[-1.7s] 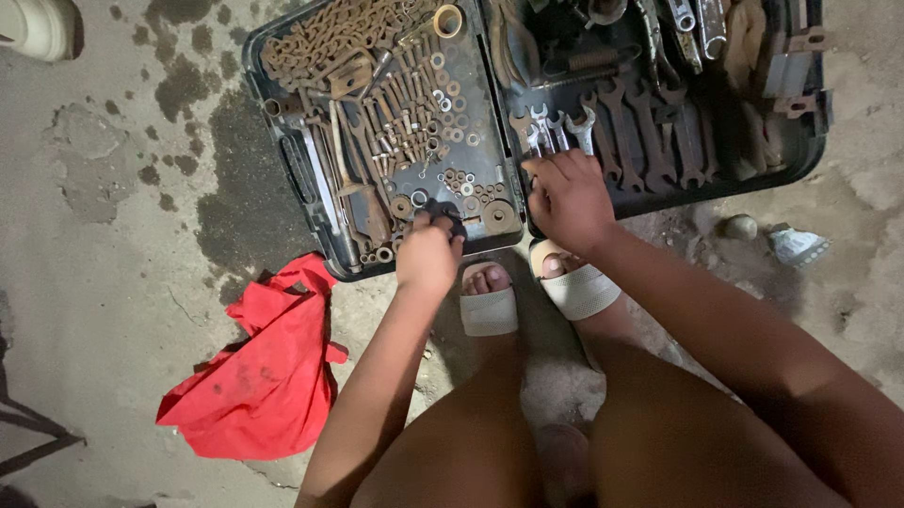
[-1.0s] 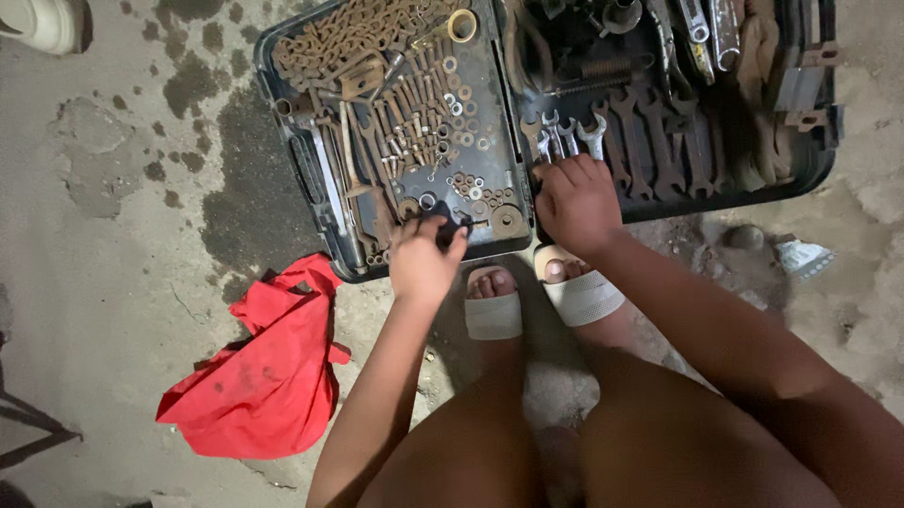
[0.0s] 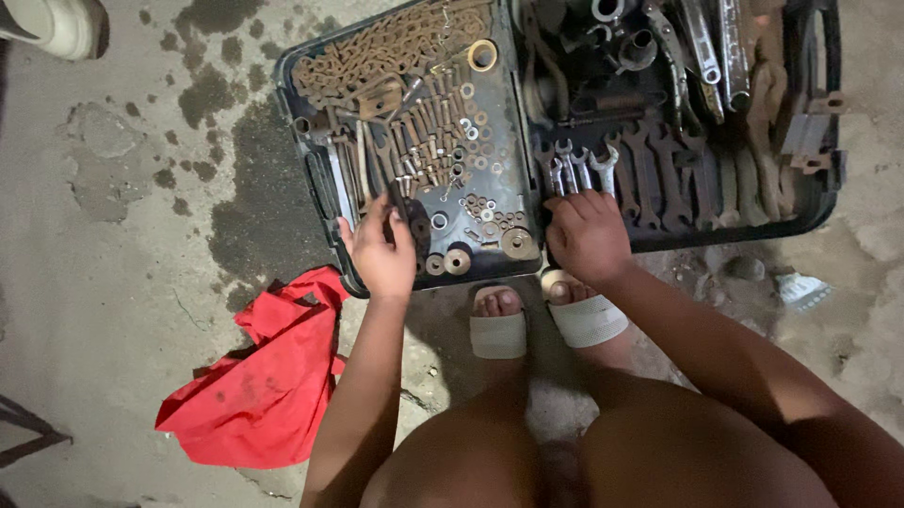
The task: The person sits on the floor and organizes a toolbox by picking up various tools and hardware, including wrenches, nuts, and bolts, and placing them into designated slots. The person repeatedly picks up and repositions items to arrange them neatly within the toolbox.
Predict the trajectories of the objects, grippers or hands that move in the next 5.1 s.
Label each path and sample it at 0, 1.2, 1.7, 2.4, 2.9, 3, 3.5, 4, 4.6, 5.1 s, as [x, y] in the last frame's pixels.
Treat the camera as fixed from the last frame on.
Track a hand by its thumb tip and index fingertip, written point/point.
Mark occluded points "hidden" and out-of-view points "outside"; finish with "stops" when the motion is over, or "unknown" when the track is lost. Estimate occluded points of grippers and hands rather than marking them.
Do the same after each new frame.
left hand: [393, 218]/[383, 198] [442, 182]/[430, 164] [401, 201]/[397, 191] [415, 208]/[410, 195] [435, 205]/[427, 195] [444, 204]/[436, 196] [458, 206]/[448, 205] [470, 213]/[459, 213] [475, 212]/[446, 213] [475, 216]/[451, 217]

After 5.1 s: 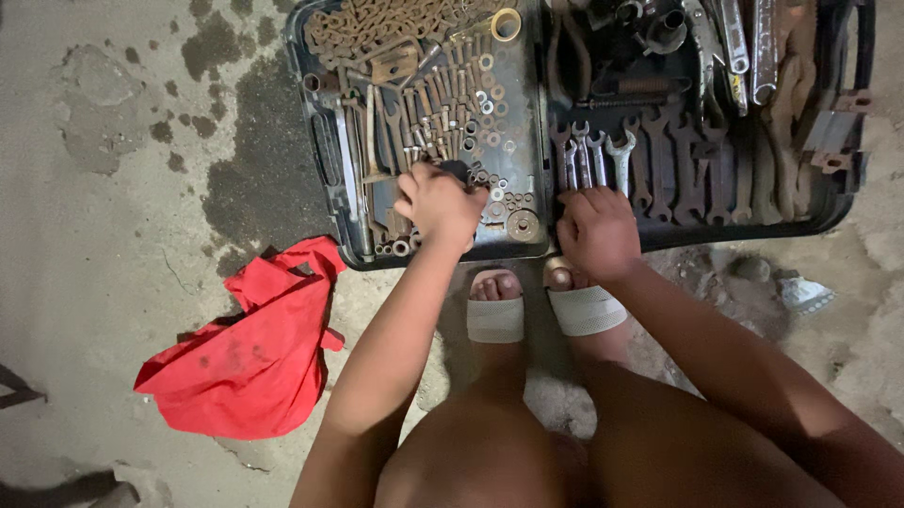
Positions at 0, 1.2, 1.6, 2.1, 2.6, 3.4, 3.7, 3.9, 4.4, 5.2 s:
shiny silver ring: [446, 195] [446, 195] [446, 195] [446, 195] [446, 195] [444, 224] stops
left hand: [484, 194]/[458, 193] [380, 212]/[365, 207] [392, 205]/[379, 202] [385, 211]/[377, 205] [386, 207]/[381, 202] [424, 238]/[441, 217] [421, 239]/[443, 217] [417, 232]/[427, 198] [416, 204]/[411, 181] [414, 187]/[406, 178]

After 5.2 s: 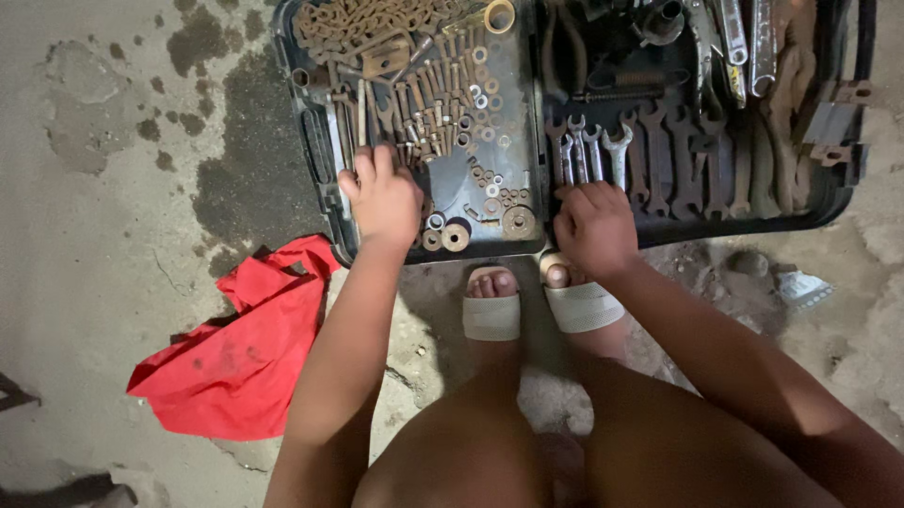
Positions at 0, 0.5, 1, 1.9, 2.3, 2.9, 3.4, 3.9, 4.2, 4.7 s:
left hand: [408, 185]/[400, 177] [403, 194]/[405, 182] [408, 203]/[400, 182] [399, 192]/[401, 179] [416, 195]/[406, 181] [473, 227]/[452, 221] [480, 220]/[460, 221] [415, 191]/[397, 187] [409, 196]/[402, 188] [407, 206]/[404, 194]

